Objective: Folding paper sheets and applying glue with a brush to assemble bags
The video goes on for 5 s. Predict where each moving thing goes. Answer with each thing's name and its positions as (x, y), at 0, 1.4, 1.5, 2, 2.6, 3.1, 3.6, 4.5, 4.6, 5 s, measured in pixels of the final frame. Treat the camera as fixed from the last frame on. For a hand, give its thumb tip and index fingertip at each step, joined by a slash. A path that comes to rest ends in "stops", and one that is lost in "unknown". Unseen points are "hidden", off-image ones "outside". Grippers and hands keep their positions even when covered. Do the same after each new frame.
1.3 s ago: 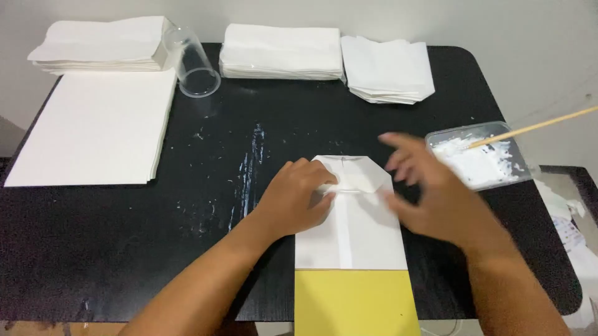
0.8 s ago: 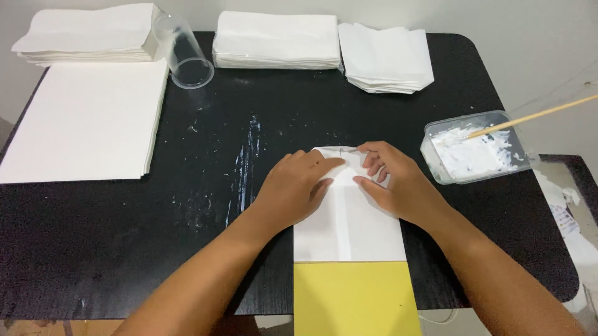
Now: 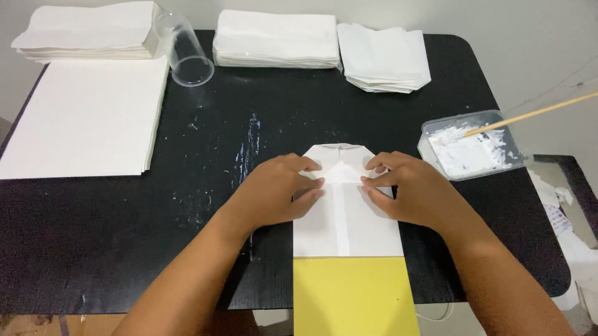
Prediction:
white paper bag: (345, 202) (345, 204) (345, 203) (346, 203) (346, 203) (347, 204) (344, 204) (348, 208) (345, 213) (344, 217)
yellow cardboard template: (350, 272) (350, 274) (351, 273) (351, 273) (351, 273) (352, 274) (351, 274) (351, 278) (346, 284) (346, 289)
wooden glue brush: (528, 115) (528, 115) (528, 115) (528, 115) (528, 115) (528, 115) (528, 115) (528, 115) (528, 115) (554, 114)
left hand: (318, 192)/(320, 187) (321, 193)/(315, 193) (321, 185)/(314, 180) (328, 200)/(321, 186) (333, 196)/(325, 180) (342, 202)/(336, 173) (345, 202)/(338, 169) (342, 210)/(340, 169) (338, 218)/(340, 175) (337, 222)/(340, 177)
right hand: (369, 188)/(363, 184) (366, 180)/(370, 185) (366, 179)/(370, 183) (366, 182)/(368, 184) (364, 182)/(368, 187) (360, 184)/(359, 178) (356, 184)/(358, 179) (575, 116)/(563, 129) (548, 114)/(536, 122) (560, 106)/(552, 110)

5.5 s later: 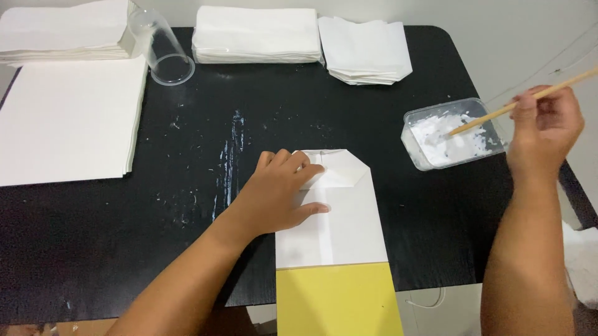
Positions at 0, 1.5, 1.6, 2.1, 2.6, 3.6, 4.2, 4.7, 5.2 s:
wooden glue brush: (521, 103) (420, 123) (411, 126) (396, 133) (400, 133) (408, 122) (424, 123) (430, 122) (431, 125)
left hand: (326, 208)/(321, 173) (343, 207)/(336, 163) stops
right hand: (524, 91)/(525, 97) (396, 126)/(412, 121) (386, 130)/(400, 123) (367, 139)/(376, 130) (371, 135)/(380, 129) (377, 122)/(386, 122) (394, 117)/(402, 118) (397, 117)/(406, 120) (395, 124)/(402, 119)

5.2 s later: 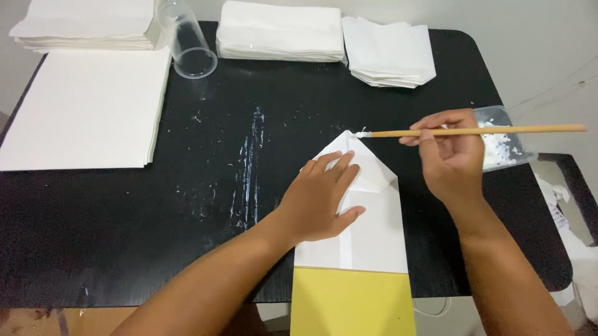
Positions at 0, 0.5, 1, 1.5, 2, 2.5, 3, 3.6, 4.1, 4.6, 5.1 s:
white paper bag: (352, 204) (351, 204) (351, 204) (352, 204) (351, 207) (349, 205) (347, 205) (350, 209) (350, 218) (350, 220) (344, 210)
yellow cardboard template: (351, 284) (351, 284) (351, 285) (351, 285) (351, 285) (350, 284) (349, 285) (354, 289) (353, 299) (346, 302) (346, 291)
wooden glue brush: (469, 132) (485, 135) (491, 135) (486, 136) (547, 130) (540, 123) (525, 127) stops
left hand: (361, 210)/(357, 170) (360, 211)/(357, 170) (360, 211)/(356, 171) (361, 211)/(355, 170) (360, 201)/(356, 171) (340, 178)/(331, 155) (333, 175)/(320, 145) (335, 183)/(321, 147) (334, 189)/(321, 146) (343, 196)/(324, 142) (338, 184)/(332, 127)
right hand: (422, 129)/(430, 124) (430, 134)/(436, 138) (430, 136)/(440, 137) (427, 138)/(431, 142) (578, 123)/(566, 125) (536, 108)/(531, 127) (580, 132)/(572, 130) (364, 194)/(387, 151) (360, 198)/(388, 142) (359, 199)/(393, 144) (353, 187)/(375, 127)

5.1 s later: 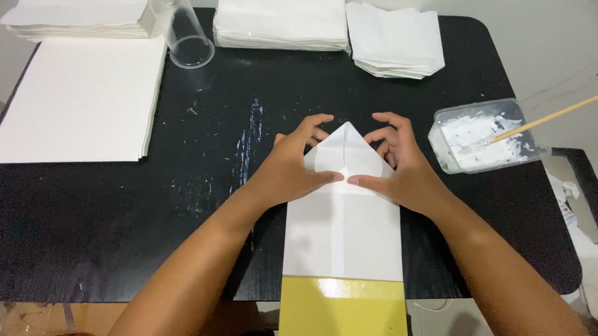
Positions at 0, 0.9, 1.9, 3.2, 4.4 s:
yellow cardboard template: (343, 291) (349, 282) (351, 283) stops
left hand: (336, 180)/(332, 120) (337, 188)/(340, 161) (335, 187)/(329, 167) (335, 188)/(334, 172) (338, 197)/(338, 172)
right hand: (353, 183)/(378, 120) (352, 176)/(346, 163) (356, 181)/(352, 166) stops

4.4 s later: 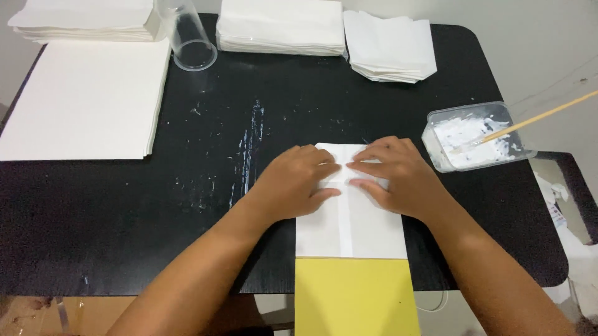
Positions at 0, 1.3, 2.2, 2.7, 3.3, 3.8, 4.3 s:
white paper bag: (349, 202) (351, 224) (462, 246) (410, 259) (401, 237) (462, 215) (516, 167)
yellow cardboard template: (353, 273) (354, 298) (341, 283) (290, 289) (268, 271) (243, 252) (218, 226)
left hand: (337, 193)/(338, 169) (337, 183)/(339, 170) (239, 280)/(239, 219) (213, 311)/(208, 277) (170, 305)/(165, 265) (129, 299)/(117, 262) (109, 282)/(103, 245)
right hand: (353, 183)/(349, 168) (353, 196)/(361, 161) (520, 253)/(540, 208) (501, 278)/(519, 277) (497, 251)/(494, 257) (552, 239)/(553, 254) outside

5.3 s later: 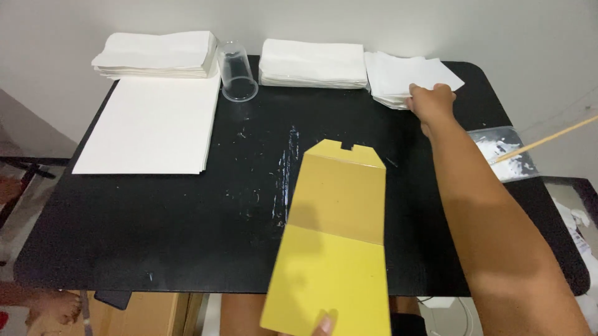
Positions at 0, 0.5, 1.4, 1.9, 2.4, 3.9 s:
yellow cardboard template: hidden hidden (354, 225) (355, 226) (355, 224) (314, 136)
right hand: (417, 86)/(437, 87) (405, 94)/(426, 88) (359, 164)/(356, 141) (362, 162)/(358, 141) (364, 159)/(359, 138) (188, 83)/(157, 67)

